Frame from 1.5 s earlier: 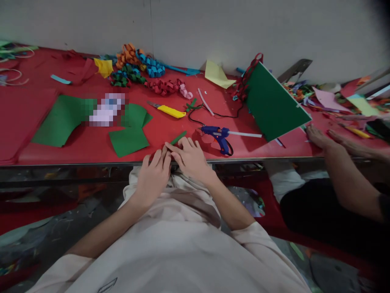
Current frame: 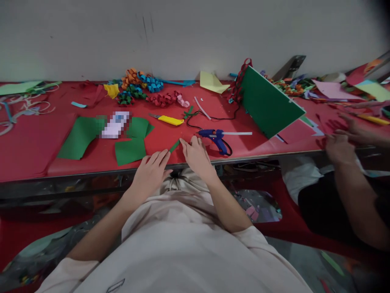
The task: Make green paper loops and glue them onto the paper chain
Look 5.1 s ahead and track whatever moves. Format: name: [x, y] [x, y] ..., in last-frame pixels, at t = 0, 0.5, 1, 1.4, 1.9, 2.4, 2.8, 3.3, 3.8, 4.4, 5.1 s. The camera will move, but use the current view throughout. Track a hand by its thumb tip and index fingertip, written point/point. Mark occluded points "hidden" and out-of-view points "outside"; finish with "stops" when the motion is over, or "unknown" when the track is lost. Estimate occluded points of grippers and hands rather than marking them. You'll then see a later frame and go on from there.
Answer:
narrow green paper strip: [174, 147] [169, 153] [169, 159] [178, 153] [173, 163] [175, 166] [178, 168] [171, 164] [178, 169] [172, 160] [193, 98]
left hand: [169, 169]/[171, 154] [160, 168]/[166, 164] [164, 161]/[162, 154] [151, 152]/[160, 160] [177, 162]/[178, 161] [173, 173]/[177, 166] [179, 186]/[184, 185] [168, 161]/[172, 157] [179, 171]/[181, 174] [174, 166]/[177, 158] [197, 101]/[197, 98]
right hand: [184, 146]/[181, 139] [179, 152]/[175, 144] [175, 159]/[172, 159] [177, 157]/[179, 156] [175, 166]/[174, 164] [179, 157]/[172, 159] [177, 155]/[177, 153] [175, 172]/[178, 166] [181, 160]/[180, 162] [174, 168]/[174, 170] [188, 165]/[184, 161]

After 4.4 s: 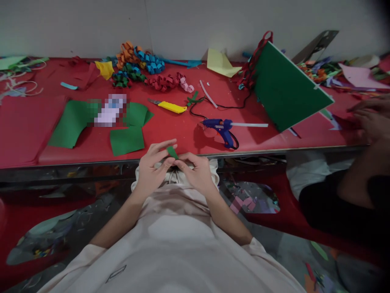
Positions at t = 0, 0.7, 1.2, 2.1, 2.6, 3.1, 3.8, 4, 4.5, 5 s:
narrow green paper strip: [172, 152] [197, 80] [191, 102] stops
green paper rectangle for folding: [127, 141] [127, 141] [137, 141] [165, 164] [170, 166] stops
left hand: [174, 159]/[177, 150] [203, 83]/[204, 79] [135, 153]/[133, 133] [156, 154]/[161, 150] [167, 161]/[165, 150] [164, 157]/[164, 152] [165, 155]/[163, 154] [163, 154]/[164, 156] [165, 155]/[164, 155] [167, 155]/[167, 155]
right hand: [174, 161]/[174, 163] [189, 158]/[185, 153] [177, 169]/[169, 167] [177, 153]/[170, 146] [185, 154]/[175, 149] [184, 161]/[170, 156] [177, 155]/[173, 150] [175, 153]/[172, 153] [175, 155]/[173, 155] [173, 155]/[171, 156]

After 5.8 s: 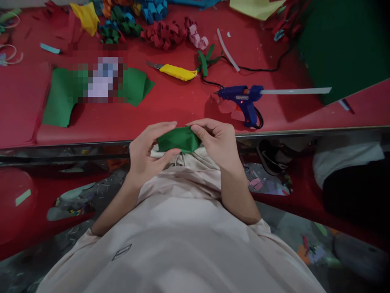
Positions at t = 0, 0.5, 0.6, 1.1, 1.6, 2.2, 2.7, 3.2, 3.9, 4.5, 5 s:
green paper rectangle for folding: [179, 140] [178, 136] [179, 134] [179, 136] [179, 134] [179, 134] [177, 131] [177, 132] [178, 135] stops
left hand: [181, 154]/[176, 129] [170, 138]/[154, 103] [178, 163]/[170, 119] [173, 148]/[166, 116] [181, 145]/[166, 115] [171, 139]/[166, 131] [171, 131]/[165, 120] [172, 133]/[168, 126] [172, 131]/[172, 129] [177, 138]/[175, 137] [171, 133]/[173, 134]
right hand: [191, 125]/[186, 127] [187, 132]/[185, 117] [190, 131]/[186, 118] [190, 130]/[185, 120] [188, 132]/[182, 123] [191, 137]/[187, 115] [186, 135]/[189, 111] [185, 132]/[185, 130] [188, 132]/[181, 129] [179, 141]/[177, 132] [185, 132]/[182, 133]

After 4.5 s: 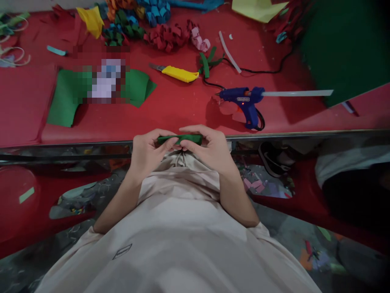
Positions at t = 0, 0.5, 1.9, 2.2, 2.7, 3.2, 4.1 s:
left hand: [178, 139]/[175, 137] [172, 133]/[174, 134] [171, 134]/[172, 129] [174, 135]/[172, 134] [169, 133]/[173, 136] [177, 148]/[177, 145] [175, 138]/[168, 125]
right hand: [180, 142]/[178, 133] [186, 133]/[183, 133] [185, 140]/[177, 134] [186, 136]/[181, 132] [184, 136]/[180, 138] [184, 140]/[181, 135] [187, 140]/[183, 139]

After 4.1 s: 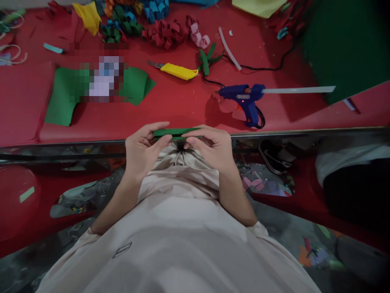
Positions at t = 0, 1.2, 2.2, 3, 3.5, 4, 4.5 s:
green paper rectangle for folding: [177, 133] [178, 137] [176, 142] [173, 137] [175, 143] [185, 129] [182, 131]
left hand: [174, 136]/[168, 124] [177, 137]/[174, 135] [176, 141]/[175, 141] [163, 132]/[168, 130] [171, 141]/[173, 141] [109, 93]/[69, 77] [112, 97]/[89, 89]
right hand: [187, 138]/[182, 137] [180, 137]/[179, 133] [178, 141]/[176, 141] [187, 135]/[182, 137] [179, 142]/[177, 144] [194, 130]/[194, 133] [190, 132]/[190, 135]

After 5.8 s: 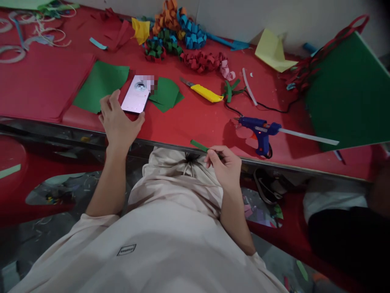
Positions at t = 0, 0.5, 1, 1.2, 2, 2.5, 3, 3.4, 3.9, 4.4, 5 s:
green paper rectangle for folding: [201, 147] [186, 158] [188, 157] [186, 153] [191, 152] [189, 156] [197, 166] [182, 150] [182, 147] [186, 158] [196, 138]
left hand: [143, 112]/[125, 90] [185, 163]/[184, 161] [178, 155]/[180, 155] [174, 152]/[174, 153] [143, 127]/[134, 104] [189, 155]/[193, 158] [194, 183]/[204, 187] [179, 156]/[184, 161] [181, 151]/[190, 142] [183, 158]/[189, 166] [141, 123]/[131, 100]
right hand: [209, 150]/[208, 152] [196, 156]/[194, 159] [195, 158]/[194, 161] [193, 157]/[192, 159] [199, 154]/[198, 158] [194, 158]/[192, 160] [201, 148]/[196, 140] [188, 162]/[183, 148] [183, 155]/[189, 148] [198, 158]/[199, 142] [194, 152]/[192, 154]

